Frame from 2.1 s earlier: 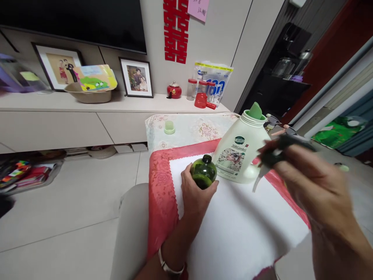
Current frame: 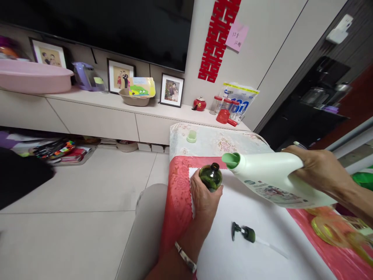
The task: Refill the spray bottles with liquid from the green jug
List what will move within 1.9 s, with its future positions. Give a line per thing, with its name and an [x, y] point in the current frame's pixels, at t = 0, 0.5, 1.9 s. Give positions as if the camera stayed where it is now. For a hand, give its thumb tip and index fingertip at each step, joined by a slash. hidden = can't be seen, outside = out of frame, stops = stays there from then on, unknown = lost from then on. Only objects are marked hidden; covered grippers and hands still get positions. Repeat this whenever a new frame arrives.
pale green jug with handle: [277, 177] [282, 172] [283, 165]
right hand: [290, 168]/[281, 160] [292, 164]/[281, 156] [295, 158]/[286, 153]

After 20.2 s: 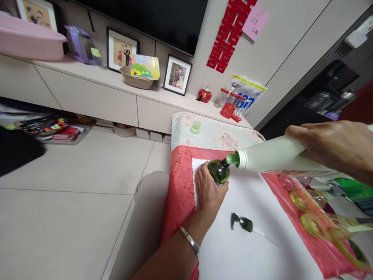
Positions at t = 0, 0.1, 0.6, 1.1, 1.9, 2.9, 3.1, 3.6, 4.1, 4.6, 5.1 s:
dark green pump head with tube: [245, 223] [245, 223] [245, 223] [245, 223] [245, 223] [245, 223] [245, 223] [245, 224] [275, 198] [270, 154] [237, 164]
pale green jug with handle: [290, 156] [290, 156] [290, 156] [290, 156] [289, 172] [287, 175] stops
left hand: [222, 180]/[211, 163] [222, 181]/[211, 162] [222, 180]/[210, 163] [222, 180]/[210, 163] [222, 180]/[210, 163] [226, 186]/[215, 163] [226, 186]/[215, 163] [226, 187]/[215, 164] [226, 187]/[216, 164] [227, 185]/[217, 164] [227, 183]/[218, 164]

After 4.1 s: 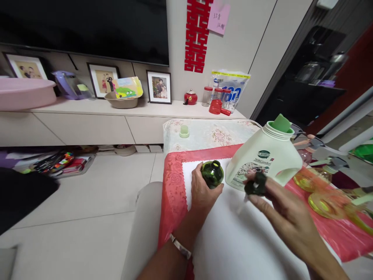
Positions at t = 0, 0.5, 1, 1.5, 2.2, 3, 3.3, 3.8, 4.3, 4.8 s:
dark green pump head with tube: [254, 187] [239, 144] [219, 159] [217, 161] stops
right hand: [251, 197]/[246, 181] [233, 149]/[236, 135] [215, 163]/[214, 156] [218, 165]/[216, 152] [217, 165]/[225, 145] [217, 166]/[232, 143] [214, 167]/[237, 143] [214, 167]/[239, 142] [213, 166]/[234, 142] [209, 165]/[225, 143]

